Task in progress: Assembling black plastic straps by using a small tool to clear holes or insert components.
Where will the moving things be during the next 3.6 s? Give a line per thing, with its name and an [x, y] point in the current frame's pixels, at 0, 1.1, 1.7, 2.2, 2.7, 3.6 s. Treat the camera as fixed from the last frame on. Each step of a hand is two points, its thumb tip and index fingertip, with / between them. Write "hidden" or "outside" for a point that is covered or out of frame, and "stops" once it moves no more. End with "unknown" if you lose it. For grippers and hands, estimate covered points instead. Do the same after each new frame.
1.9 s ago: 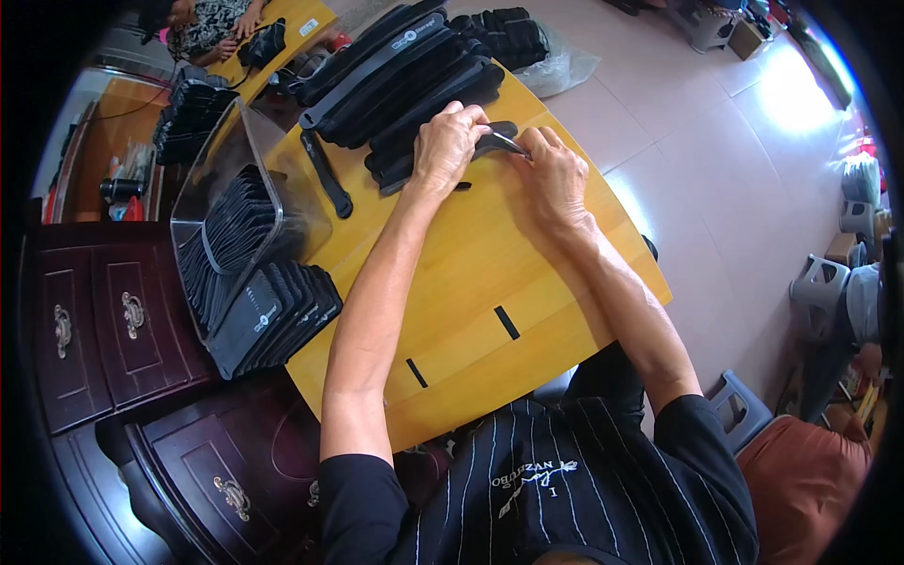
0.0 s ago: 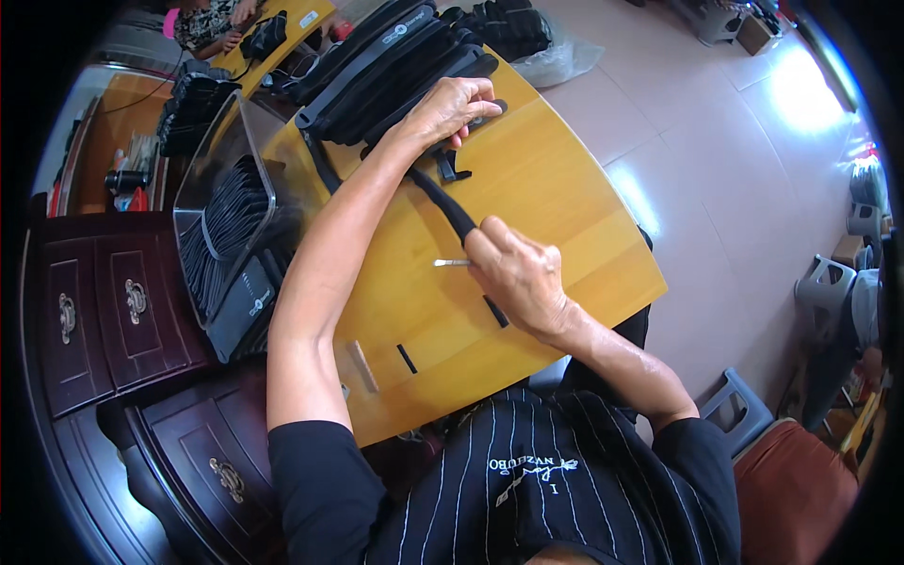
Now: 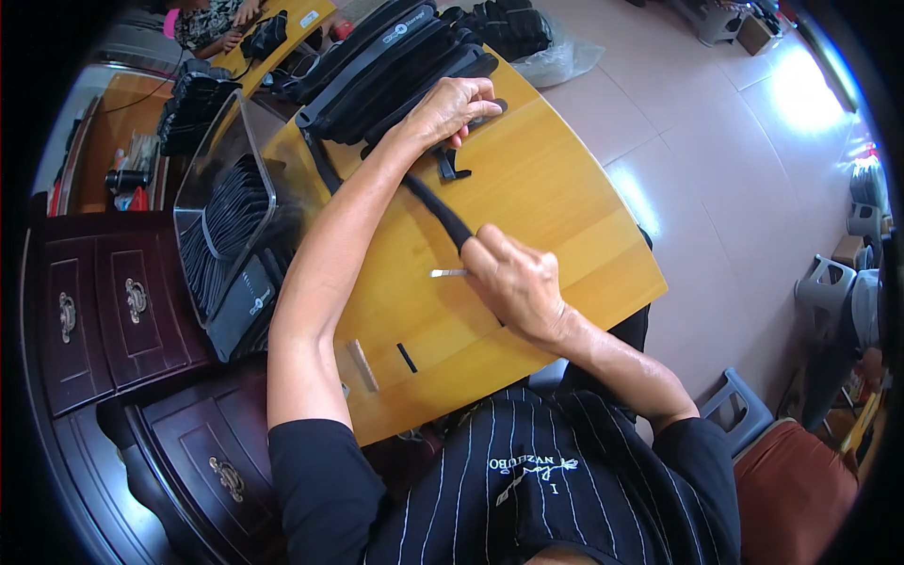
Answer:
stack of black straps: [448, 218] [547, 312] [535, 319] [511, 370] [531, 396] [553, 345]
small metal pick tool: [452, 273] [648, 377] [662, 366] [596, 391] [622, 434] [574, 332]
left hand: [498, 110]/[490, 112] [456, 167]/[467, 152] [420, 277]/[472, 240] [433, 408]/[412, 385] [442, 418]/[470, 424] [559, 372]/[554, 367]
right hand: [482, 264]/[484, 263] [606, 371]/[633, 371] [629, 363]/[634, 365] [598, 342]/[595, 361] [624, 363]/[621, 373] [544, 346]/[557, 331]

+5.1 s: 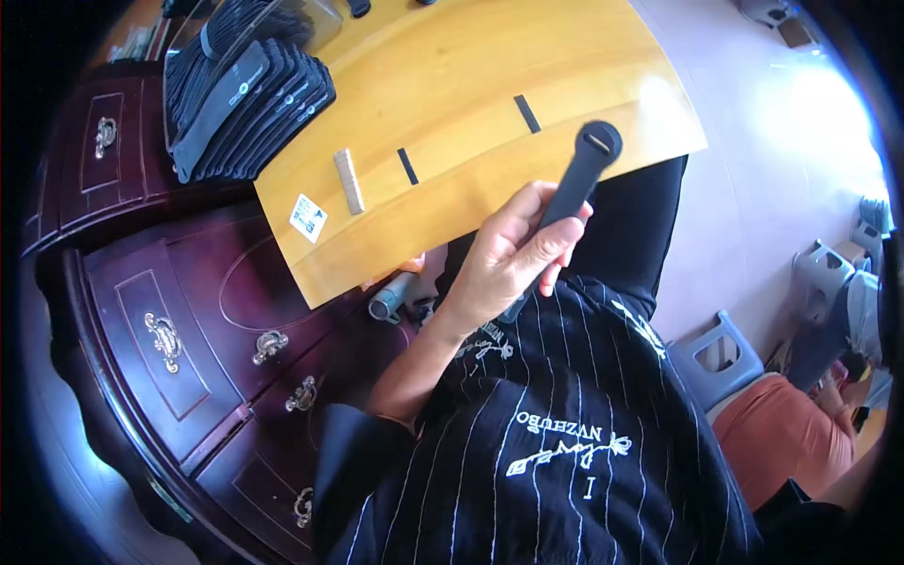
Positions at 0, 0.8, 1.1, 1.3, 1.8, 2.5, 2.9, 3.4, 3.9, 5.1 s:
stack of black straps: [562, 209] [521, 206] [473, 188] [465, 180] [527, 196] [539, 227] [516, 243] [454, 174] [401, 143] [428, 171]
small metal pick tool: hidden hidden hidden [717, 252] [672, 235] [638, 191] [578, 230] [616, 153] [596, 234] [561, 183]
left hand: [575, 228]/[579, 216] [511, 181]/[549, 190] [435, 149]/[486, 180] [428, 135]/[476, 164] [508, 127]/[550, 147] [543, 179]/[560, 213] [531, 214]/[531, 228] [552, 212]/[546, 169] [475, 149]/[489, 128] [519, 166]/[492, 138]
right hand: [702, 359]/[688, 257] [737, 348]/[742, 250] [848, 137]/[815, 105] [720, 206]/[713, 178] [680, 193]/[664, 186] [593, 218]/[598, 151] [539, 235]/[551, 201] [579, 142]/[570, 143] [604, 202]/[586, 195] [567, 196]/[563, 173]

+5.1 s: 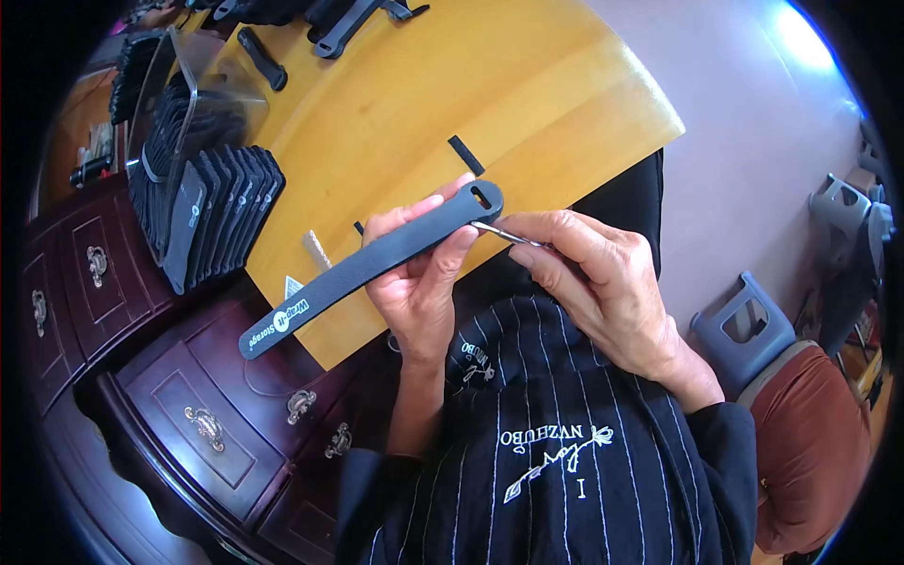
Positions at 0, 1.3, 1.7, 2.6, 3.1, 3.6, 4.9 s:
stack of black straps: [370, 263] [371, 270] [374, 275] [444, 318] [457, 324] [425, 330] [358, 241]
small metal pick tool: [517, 240] [512, 240] [511, 239] [493, 219] [489, 209] [508, 218] [449, 208]
left hand: [467, 226]/[429, 202] [466, 233]/[421, 203] [470, 231]/[422, 204] [467, 220]/[430, 226] [479, 221]/[441, 216] [482, 244]/[443, 232] [485, 266]/[482, 245]
right hand: [525, 255]/[517, 227] [524, 258]/[507, 223] [523, 256]/[507, 222] [502, 233]/[491, 201] [500, 225]/[488, 209] [514, 229]/[507, 202] [479, 206]/[454, 183]

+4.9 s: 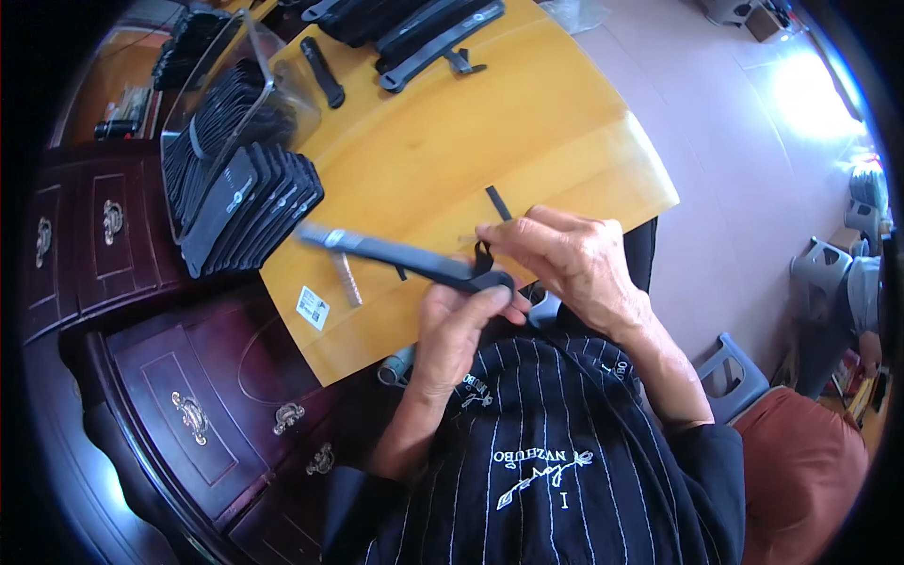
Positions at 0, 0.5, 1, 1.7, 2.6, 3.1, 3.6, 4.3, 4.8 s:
stack of black straps: [403, 258] [416, 211] [509, 260] [441, 212] [358, 256] [395, 301] [401, 322] [409, 330] [416, 335]
small metal pick tool: [494, 243] [553, 238] [600, 48] [522, 82] [540, 151] [526, 302] [527, 304] [531, 301] [536, 302]
single black strap with logo: [403, 253] [412, 205] [543, 129] [582, 74] [520, 86] stops
left hand: [513, 298]/[511, 281] [441, 255]/[471, 281] [490, 305]/[506, 349] [448, 269]/[484, 298] [437, 284]/[450, 247] [461, 292]/[451, 249] [489, 295]/[459, 258] unknown
right hand: [519, 245]/[502, 223] [541, 268]/[540, 200] [603, 61]/[598, 63] [533, 93]/[538, 86] [546, 167]/[550, 156] [534, 313]/[530, 289] [542, 319]/[538, 296] [547, 315]/[544, 294] [548, 315]/[546, 294]

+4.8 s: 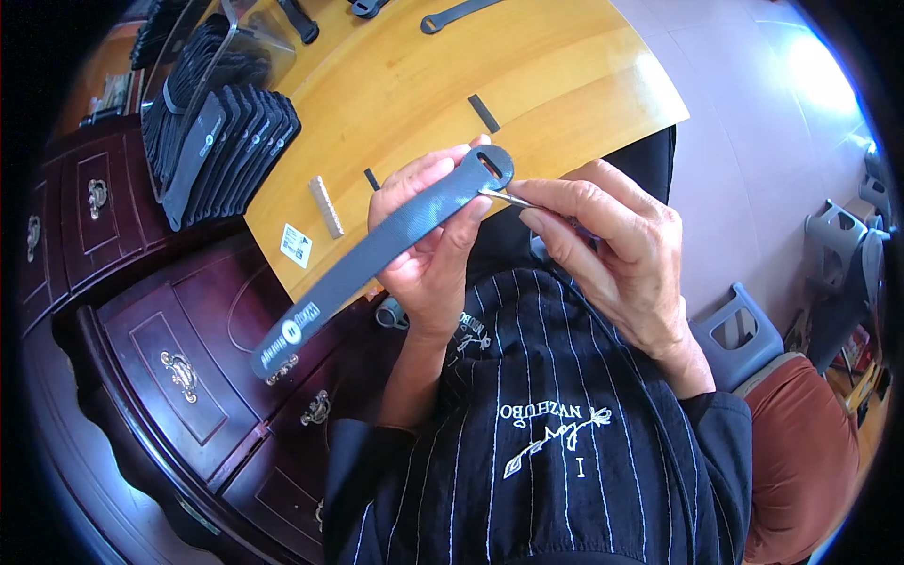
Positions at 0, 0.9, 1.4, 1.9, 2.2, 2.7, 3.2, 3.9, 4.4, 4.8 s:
stack of black straps: [381, 250] [387, 257] [447, 294] [457, 264] [430, 274] [339, 189] [370, 191] [360, 151] [435, 103] [489, 191]
small metal pick tool: [521, 203] [515, 199] [495, 181] [473, 145] [469, 147] [457, 153] [492, 164] [451, 181] [501, 179] [742, 29]
single black strap with logo: hidden hidden hidden hidden hidden hidden [354, 176] [334, 132] [469, 69] [708, 19]
left hand: [486, 200]/[438, 160] [480, 197]/[434, 160] [468, 181]/[425, 173] [470, 161]/[429, 150] [463, 166]/[416, 150] [434, 172]/[412, 142] [493, 204]/[476, 171] [412, 207]/[447, 210] [420, 210]/[462, 241] [459, 233]/[472, 275]
right hand: [538, 219]/[533, 193] [533, 219]/[523, 186] [515, 206]/[504, 167] [492, 162]/[485, 145] [483, 160]/[480, 146] [481, 173]/[469, 146] [513, 173]/[499, 155] [488, 194]/[461, 163] [475, 220]/[486, 189] [735, 23]/[729, 26]

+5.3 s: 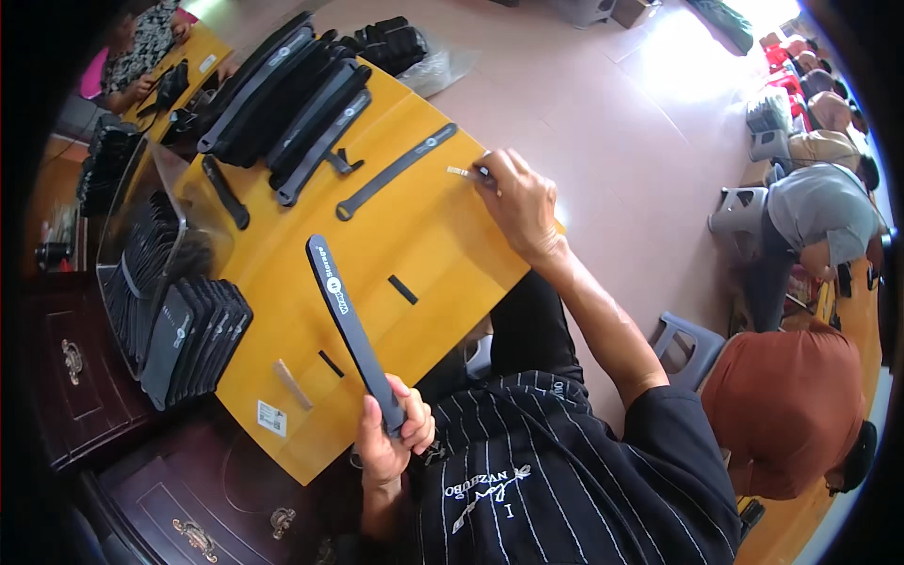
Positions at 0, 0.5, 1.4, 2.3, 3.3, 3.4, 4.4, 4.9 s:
stack of black straps: [355, 336] [341, 336] [364, 329] [361, 322] [332, 438] [330, 439] [374, 472] [396, 452]
small metal pick tool: [473, 175] [387, 224] [426, 169] [400, 170] [422, 393] [420, 395] [411, 373] [387, 354]
single black strap with logo: [484, 177] [438, 177] [405, 190] stops
left hand: [358, 395]/[405, 394] [348, 390]/[390, 384] [369, 384]/[406, 377] [367, 375]/[401, 371] [387, 404]/[346, 378] [384, 404]/[344, 380] [397, 386]/[351, 395] [376, 365]/[357, 383]
right hand: [478, 173]/[490, 167] [398, 228]/[401, 212] [422, 175]/[423, 150] [392, 173]/[392, 143] [438, 404]/[427, 382] [436, 405]/[424, 383] [432, 381]/[414, 360] [403, 365]/[392, 350]

